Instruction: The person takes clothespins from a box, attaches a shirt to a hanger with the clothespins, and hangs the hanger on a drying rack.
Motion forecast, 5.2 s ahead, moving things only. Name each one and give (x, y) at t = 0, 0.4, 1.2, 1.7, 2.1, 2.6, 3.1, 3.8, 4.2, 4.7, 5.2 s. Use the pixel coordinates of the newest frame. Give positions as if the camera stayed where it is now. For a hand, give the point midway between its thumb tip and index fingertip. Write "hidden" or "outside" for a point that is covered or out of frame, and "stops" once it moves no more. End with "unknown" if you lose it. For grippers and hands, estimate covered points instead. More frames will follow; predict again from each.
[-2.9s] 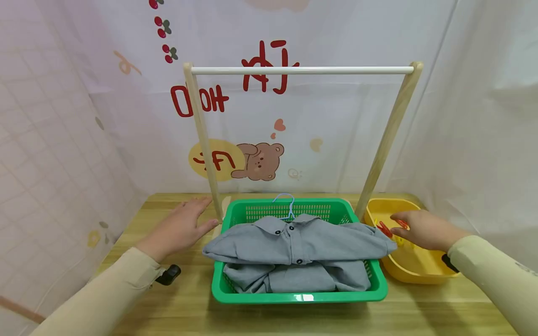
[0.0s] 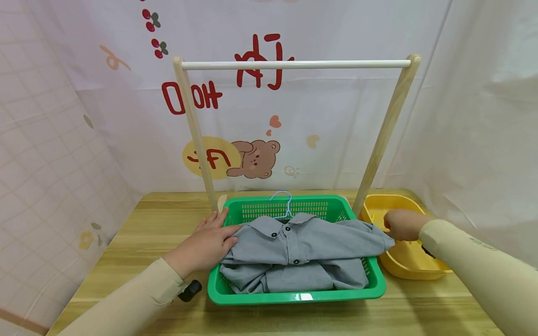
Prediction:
light blue hanger: (288, 214) (288, 214) (291, 207) (296, 195) (299, 188) (299, 185) (308, 164) (306, 173) (305, 180) (305, 181) (303, 165)
red clothespin: hidden (388, 214) (390, 219) (392, 207) (389, 194) (364, 182) (289, 194) (251, 197) (249, 200) (245, 198) (240, 199)
left hand: (239, 235) (238, 235) (237, 234) (237, 223) (236, 215) (236, 208) (235, 205) (237, 204) (236, 204) (238, 205) (233, 207)
right hand: (392, 235) (389, 220) (392, 226) (391, 213) (387, 199) (366, 186) (292, 198) (252, 201) (249, 203) (245, 201) (263, 188)

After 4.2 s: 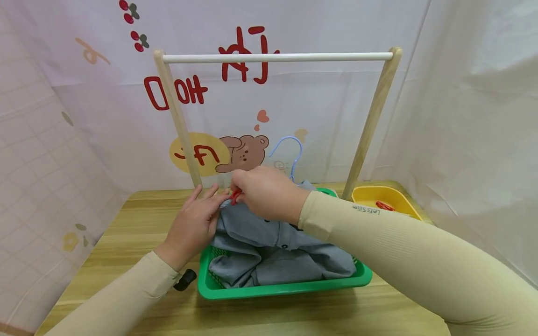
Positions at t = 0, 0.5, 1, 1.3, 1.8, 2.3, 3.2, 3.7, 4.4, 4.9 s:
light blue hanger: (293, 175) (293, 176) (291, 160) (285, 174) (281, 173) stops
red clothespin: (236, 196) (233, 194) (228, 195) (224, 194) (221, 195) stops
left hand: (224, 201) (225, 201) (220, 203) (219, 202) (215, 203) stops
right hand: (236, 199) (232, 198) (250, 184) (326, 149) (388, 177) (392, 219) (387, 224) (384, 217) (385, 222) (387, 223)

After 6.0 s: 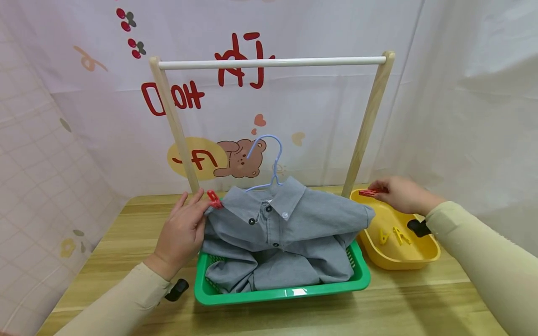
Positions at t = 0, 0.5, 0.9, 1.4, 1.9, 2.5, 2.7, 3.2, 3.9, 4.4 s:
red clothespin: (368, 193) (342, 185) (335, 187) (331, 194) (327, 200) (329, 185) (328, 180) stops
right hand: (374, 196) (348, 187) (342, 190) (336, 195) (330, 202) (332, 184) (333, 195) (334, 196) (337, 197) (339, 194)

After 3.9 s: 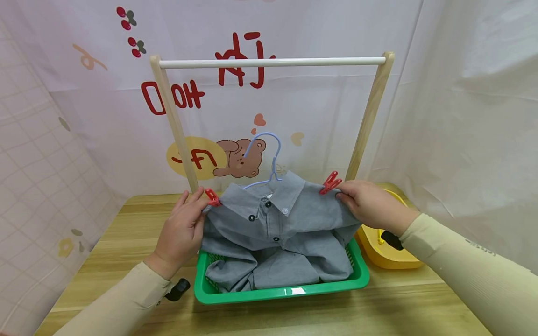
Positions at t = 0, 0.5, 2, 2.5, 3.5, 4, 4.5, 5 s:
gray button-up shirt: (278, 239) (279, 237) (296, 231) (308, 229) (313, 229) (315, 226) (319, 221) (328, 225)
light blue hanger: (274, 172) (273, 169) (315, 157) (330, 159) (341, 153) (348, 149) (353, 148) (361, 149)
red clothespin: (213, 197) (213, 195) (260, 173) (276, 175) (287, 168) (292, 162) (299, 161) (310, 161)
red clothespin: (330, 182) (332, 179) (369, 174) (383, 176) (394, 172) (400, 172) (405, 170) (414, 169)
green plastic basket: (281, 249) (281, 249) (281, 249) (277, 249) (257, 252) (238, 254) (214, 257) (197, 259)
left hand: (208, 206) (208, 205) (215, 222) (214, 225) (195, 222) (175, 225) (153, 227) (141, 230)
right hand: (336, 197) (338, 195) (376, 190) (390, 192) (403, 192) (409, 191) (416, 191) (427, 191)

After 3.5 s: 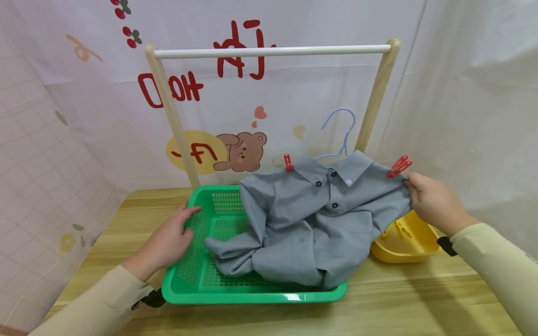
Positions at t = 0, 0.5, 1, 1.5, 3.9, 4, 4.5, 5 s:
gray button-up shirt: (315, 224) (317, 221) (322, 217) (331, 221) (338, 226) stops
light blue hanger: (345, 147) (351, 143) (357, 142) (364, 142) stops
red clothespin: (288, 162) (294, 157) (301, 155) (312, 155) stops
red clothespin: (399, 166) (405, 165) (410, 164) (420, 162) stops
green plastic basket: (258, 248) (238, 251) (215, 253) (198, 256) (163, 260) stops
left hand: (195, 217) (175, 221) (153, 223) (140, 226) (121, 221) (128, 213) (164, 176) (184, 165)
right hand: (408, 187) (414, 185) (422, 186) (434, 185) (435, 176) (436, 176) (433, 179) (432, 180)

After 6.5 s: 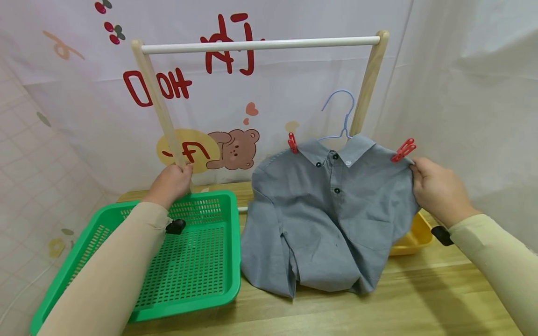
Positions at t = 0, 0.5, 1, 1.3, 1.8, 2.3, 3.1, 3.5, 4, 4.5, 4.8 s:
gray button-up shirt: (324, 217) (312, 202) (303, 181) (296, 176) (292, 175) (290, 177) (289, 186) stops
light blue hanger: (346, 128) (335, 103) (327, 72) (316, 65) (307, 66) (304, 71) (299, 84) stops
red clothespin: (293, 143) (277, 120) (262, 86) (253, 80) (248, 80) (245, 84) (245, 98) stops
red clothespin: (403, 150) (394, 130) (386, 108) (376, 100) (365, 101) (361, 104) (354, 115) stops
right hand: (416, 170) (405, 151) (391, 130) (384, 124) (376, 126) (371, 131) (366, 141) (365, 143) stops

